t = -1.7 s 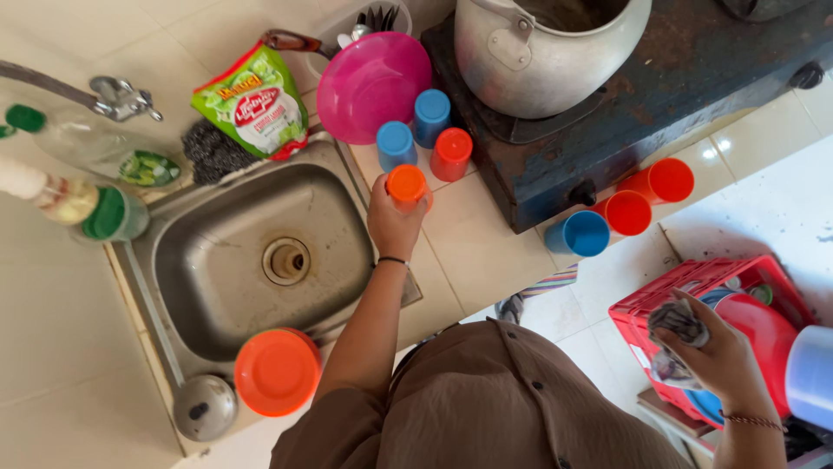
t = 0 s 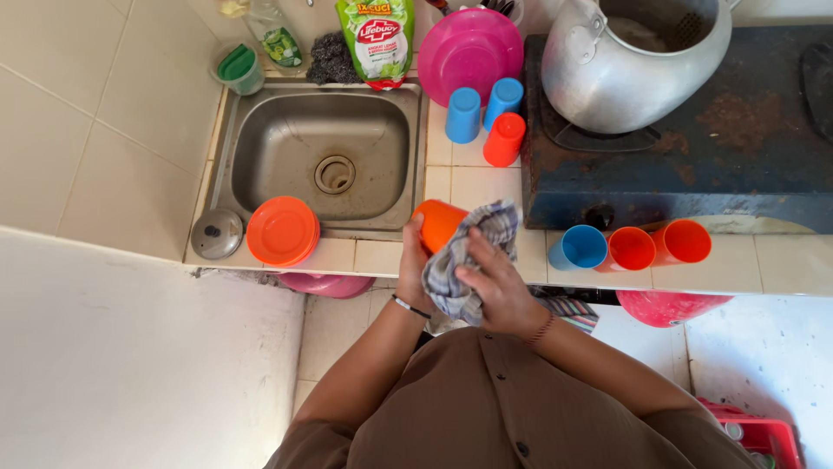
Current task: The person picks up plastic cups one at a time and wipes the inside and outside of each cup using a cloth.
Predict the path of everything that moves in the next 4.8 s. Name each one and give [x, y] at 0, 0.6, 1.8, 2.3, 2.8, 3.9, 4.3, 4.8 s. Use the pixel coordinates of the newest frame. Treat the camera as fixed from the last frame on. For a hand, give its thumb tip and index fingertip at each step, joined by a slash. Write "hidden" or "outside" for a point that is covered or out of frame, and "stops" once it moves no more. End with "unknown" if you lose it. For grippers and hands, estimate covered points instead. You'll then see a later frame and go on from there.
orange plastic cup: [442, 225] [434, 244] [466, 250] [451, 252] [440, 238] [425, 214] [419, 220] [438, 221]
checkered cloth: [466, 263] [469, 238] [509, 239] [494, 252] [480, 261] [463, 250] [461, 236] [476, 247]
left hand: [413, 213]/[441, 207] [406, 232]/[431, 223] [437, 248]/[437, 221] [437, 221]/[452, 231] [428, 212]/[447, 210] [405, 213]/[414, 182] [407, 209]/[419, 190] [418, 207]/[433, 184]
right hand: [458, 303]/[471, 264] [454, 288]/[458, 246] [473, 280]/[475, 251] [441, 292]/[457, 259] [434, 262]/[474, 248] [451, 231]/[456, 225] [436, 228]/[445, 220] [452, 232]/[470, 221]

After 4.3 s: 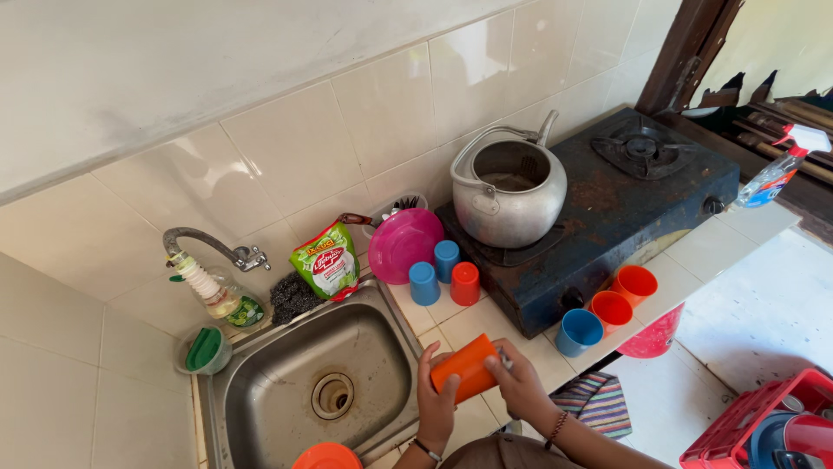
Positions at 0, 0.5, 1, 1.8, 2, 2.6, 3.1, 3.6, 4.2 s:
orange plastic cup: [466, 369] [479, 359] [473, 376] [457, 377] [410, 358] [439, 352] [443, 350] [473, 380] [477, 386]
checkered cloth: [504, 358] [520, 358] [509, 359] [486, 357] [527, 327] [464, 371] [471, 364] [507, 375] [514, 378]
left hand: [448, 368]/[441, 349] [455, 361]/[447, 336] [444, 361]/[441, 339] [473, 410]/[458, 352] [431, 370]/[408, 337] [460, 360]/[440, 329] [448, 349]/[453, 328] [449, 353]/[475, 340] [450, 369]/[470, 349]
right hand: [482, 366]/[480, 355] [494, 360]/[496, 344] [493, 356]/[487, 361] [500, 356]/[498, 355] [563, 337]/[555, 333] [445, 387]/[451, 350] [458, 370]/[461, 338] [493, 376]/[496, 333] [492, 375]/[491, 348]

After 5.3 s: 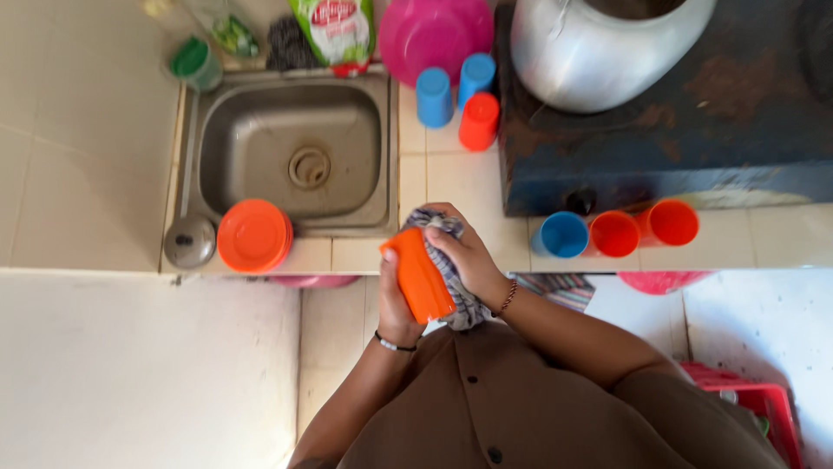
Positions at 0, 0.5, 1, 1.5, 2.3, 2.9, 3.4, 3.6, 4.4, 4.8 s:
orange plastic cup: [418, 275] [397, 247] [423, 261] [498, 232] [506, 248] stops
red plastic cup: [479, 121] [479, 121] [479, 121] [479, 121] [479, 121] [473, 133] [476, 135] [468, 135] [392, 161] [337, 189]
checkered cloth: [448, 263] [423, 272] [478, 281] [596, 330] [509, 323] [425, 246] [423, 244] [427, 243] [439, 256] [434, 258]
left hand: [391, 252]/[414, 230] [367, 257]/[414, 240] [389, 246]/[411, 235] [512, 258]/[486, 207] [463, 228]/[440, 180] [472, 156]/[471, 102] [483, 153]/[483, 106] [475, 150]/[474, 105] [379, 166]/[325, 132] [359, 198]/[297, 169]
right hand: [429, 232]/[420, 217] [417, 302]/[408, 295] [480, 305]/[473, 287] [611, 345]/[601, 309] [521, 347]/[502, 314] [428, 248]/[423, 223] [426, 246]/[422, 223] [428, 247]/[423, 222] [440, 248]/[434, 226] [433, 243]/[425, 224]

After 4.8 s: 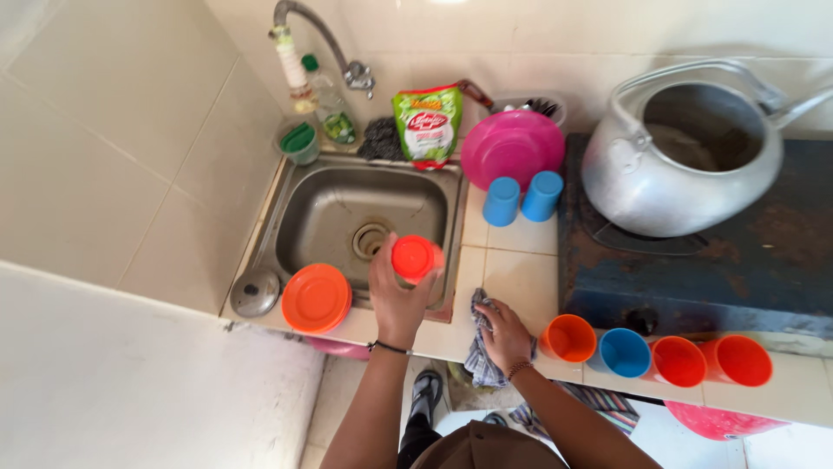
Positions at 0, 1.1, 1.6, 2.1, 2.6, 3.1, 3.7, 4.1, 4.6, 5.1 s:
red plastic cup: [415, 259] [402, 261] [416, 276] [411, 243] [409, 267] [383, 260] [400, 239] [384, 247] [411, 274] [418, 275]
checkered cloth: [483, 344] [418, 298] [435, 326] [421, 293] [421, 298] [409, 308] [491, 301] [399, 278] [409, 305] [441, 315]
left hand: [435, 271]/[388, 236] [416, 264]/[420, 223] [418, 248]/[446, 219] [406, 237]/[431, 224] [419, 254]/[426, 239] [388, 283]/[418, 245] [374, 203]/[404, 211] [370, 222]/[405, 231] [400, 236]/[425, 238] [402, 238]/[431, 246]
right hand: [483, 328]/[478, 307] [433, 282]/[452, 249] [469, 290]/[459, 277] [424, 301]/[432, 268] [429, 282]/[457, 256] [422, 307]/[429, 270] [493, 301]/[525, 290] [360, 326]/[407, 291] [381, 316]/[400, 283] [425, 332]/[439, 306]

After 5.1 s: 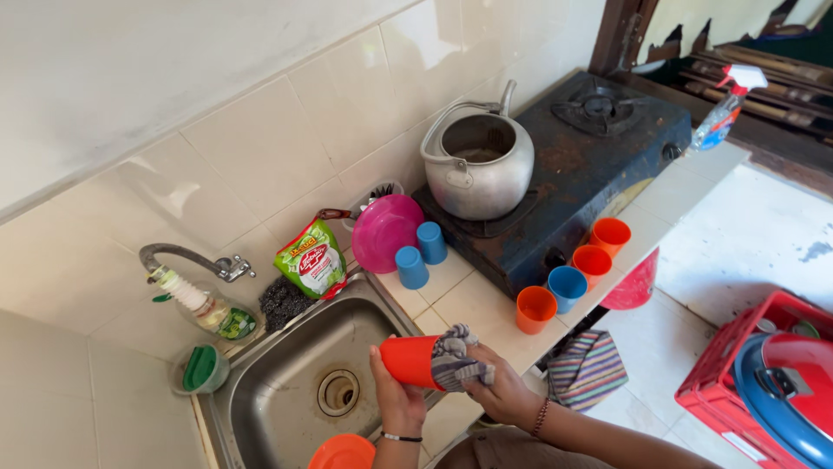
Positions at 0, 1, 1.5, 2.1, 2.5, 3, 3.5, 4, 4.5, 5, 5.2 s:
red plastic cup: [411, 361] [501, 388] [508, 395] [473, 377] [438, 384] [408, 381] [427, 389] [393, 372] [380, 348] [394, 365] [406, 371]
checkered cloth: [459, 361] [533, 363] [535, 357] [504, 346] [470, 391] [443, 391] [443, 391] [478, 320] [407, 398] [438, 353] [430, 358]
left hand: [371, 351]/[394, 337] [464, 394]/[470, 371] [503, 408]/[472, 391] [456, 390]/[441, 375] [396, 373]/[410, 362] [372, 371]/[386, 359] [440, 416]/[415, 348] [412, 398]/[390, 338] [353, 354]/[416, 346] [378, 365]/[360, 342] [405, 370]/[393, 334]
right hand: [462, 385]/[451, 357] [553, 418]/[531, 391] [540, 404]/[509, 385] [504, 401]/[478, 376] [456, 423]/[440, 392] [425, 415]/[411, 385] [445, 431]/[433, 407] [496, 293]/[484, 283] [421, 419]/[392, 424] [441, 385]/[437, 350] [433, 378]/[418, 354]

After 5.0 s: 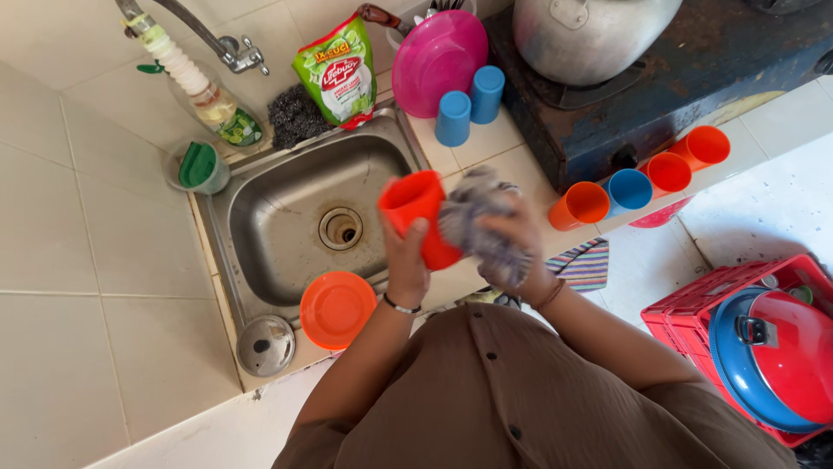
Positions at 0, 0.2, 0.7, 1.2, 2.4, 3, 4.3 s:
red plastic cup: [422, 219] [434, 229] [444, 232] [484, 218] [534, 197] stops
blue plastic cup: [453, 117] [453, 117] [453, 117] [453, 117] [453, 117] [438, 122] [482, 209]
checkered cloth: [482, 224] [470, 226] [480, 248] [638, 231] [673, 223] [579, 259] [592, 207]
left hand: [412, 219]/[391, 186] [442, 232]/[431, 188] [472, 251]/[435, 200] [498, 241]/[457, 201] [494, 191]/[451, 167] [460, 131]/[418, 113] [501, 217]/[455, 190]
right hand: [474, 256]/[482, 221] [466, 245]/[460, 219] [472, 268]/[477, 242] [637, 233]/[637, 201] [684, 219]/[677, 194] [586, 270]/[580, 245] [599, 215]/[578, 190]

